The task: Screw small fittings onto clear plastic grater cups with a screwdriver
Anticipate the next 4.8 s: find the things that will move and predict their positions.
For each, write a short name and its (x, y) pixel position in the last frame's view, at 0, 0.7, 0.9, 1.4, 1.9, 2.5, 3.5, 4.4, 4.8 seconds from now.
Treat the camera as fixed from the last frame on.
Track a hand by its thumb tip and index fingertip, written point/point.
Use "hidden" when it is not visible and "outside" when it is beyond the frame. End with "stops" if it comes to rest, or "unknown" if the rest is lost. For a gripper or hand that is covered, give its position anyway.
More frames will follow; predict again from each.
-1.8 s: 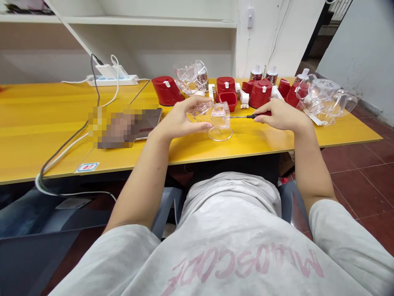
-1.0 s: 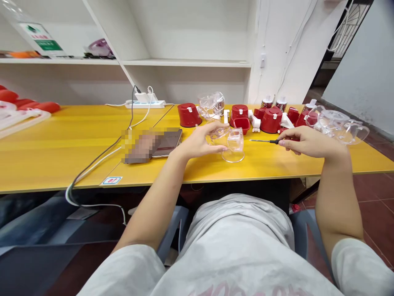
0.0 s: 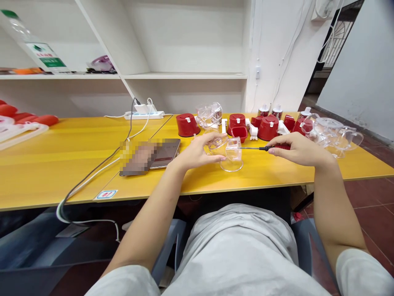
left hand: (229, 160)/(227, 138) (231, 161)/(229, 138) (232, 162)/(230, 138) (233, 162)/(229, 139) (232, 162)/(229, 139) (233, 163)/(230, 139) (230, 160)/(232, 138) (239, 160)/(234, 137) (237, 160)/(234, 138)
right hand: (267, 152)/(264, 153) (266, 153)/(262, 154) (265, 152)/(264, 148) (265, 146)/(266, 149) (264, 150)/(266, 146) (266, 144)/(279, 152) (268, 144)/(269, 144) (265, 145)/(272, 150) (268, 148)/(269, 144)

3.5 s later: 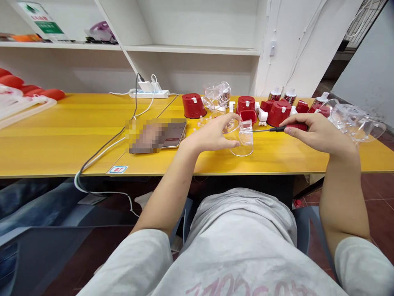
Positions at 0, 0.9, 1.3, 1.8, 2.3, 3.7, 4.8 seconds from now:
left hand: (237, 144)/(240, 122) (246, 145)/(242, 121) stops
right hand: (280, 129)/(280, 130) (276, 131)/(282, 137) (279, 134)/(280, 130) (277, 136)/(281, 131) (279, 134)/(281, 130) (276, 136)/(284, 128) (280, 135)/(290, 123)

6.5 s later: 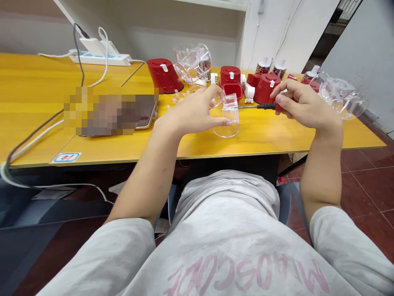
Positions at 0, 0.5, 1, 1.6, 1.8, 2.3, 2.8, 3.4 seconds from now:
right hand: (266, 100)/(274, 101) (266, 110)/(279, 98) (266, 107)/(279, 97) (267, 109)/(281, 97) (268, 114)/(282, 96) (266, 100)/(275, 103) (265, 105)/(276, 101) (266, 105)/(278, 98)

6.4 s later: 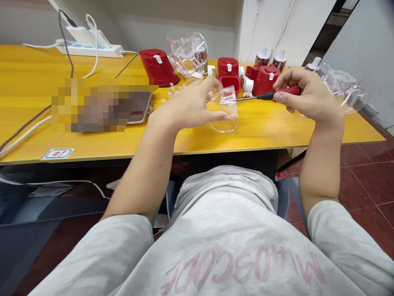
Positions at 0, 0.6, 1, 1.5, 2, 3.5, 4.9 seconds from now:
right hand: (265, 99)/(277, 90) (270, 85)/(275, 91) (272, 95)/(284, 82) (267, 96)/(276, 93) (269, 88)/(281, 106) (270, 76)/(283, 84) (268, 84)/(280, 80)

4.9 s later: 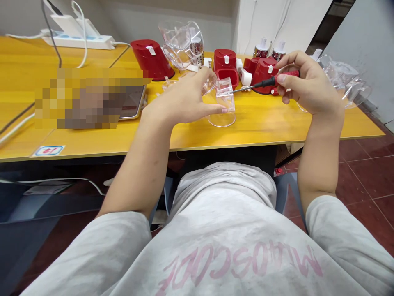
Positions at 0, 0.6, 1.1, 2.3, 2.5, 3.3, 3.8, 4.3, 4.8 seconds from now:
red and black screwdriver: (265, 83) (265, 86) (264, 82) (264, 84) (264, 86) (265, 90) (263, 92) (264, 95) (263, 95)
left hand: (233, 112)/(223, 84) (230, 112)/(221, 84) (226, 111)/(219, 84) (226, 112)/(221, 84) (227, 112)/(221, 83) (228, 112)/(222, 83) (228, 112)/(222, 85) (226, 112)/(223, 84) (221, 112)/(225, 75)
right hand: (267, 76)/(279, 72) (270, 71)/(278, 74) (270, 84)/(282, 61) (263, 88)/(274, 75) (268, 70)/(274, 82) (266, 91)/(273, 87) (262, 98)/(274, 89) (264, 106)/(276, 87) (263, 109)/(268, 91)

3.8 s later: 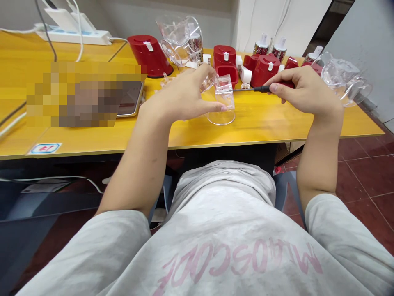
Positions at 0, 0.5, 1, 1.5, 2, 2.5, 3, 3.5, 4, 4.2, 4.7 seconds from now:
red and black screwdriver: (263, 89) (264, 92) (263, 92) (263, 95) (262, 97) (262, 97) (263, 98) (263, 95) (263, 93) (263, 92) (263, 96)
left hand: (227, 110)/(221, 82) (225, 109)/(222, 81) (221, 110)/(224, 71) (239, 100)/(241, 99) (236, 98)/(239, 100) (240, 99)/(243, 100) (240, 99)/(243, 99) (241, 98)/(243, 98) (240, 97)/(245, 96) (242, 96)/(247, 96) (241, 96)/(245, 99)
right hand: (262, 95)/(274, 86) (264, 103)/(277, 84) (263, 107)/(268, 88) (264, 110)/(265, 94) (248, 101)/(263, 105) (251, 107)/(260, 102) (254, 102)/(271, 106) (265, 110)/(270, 95) (264, 109)/(266, 94) (263, 107)/(267, 92) (258, 99)/(267, 98)

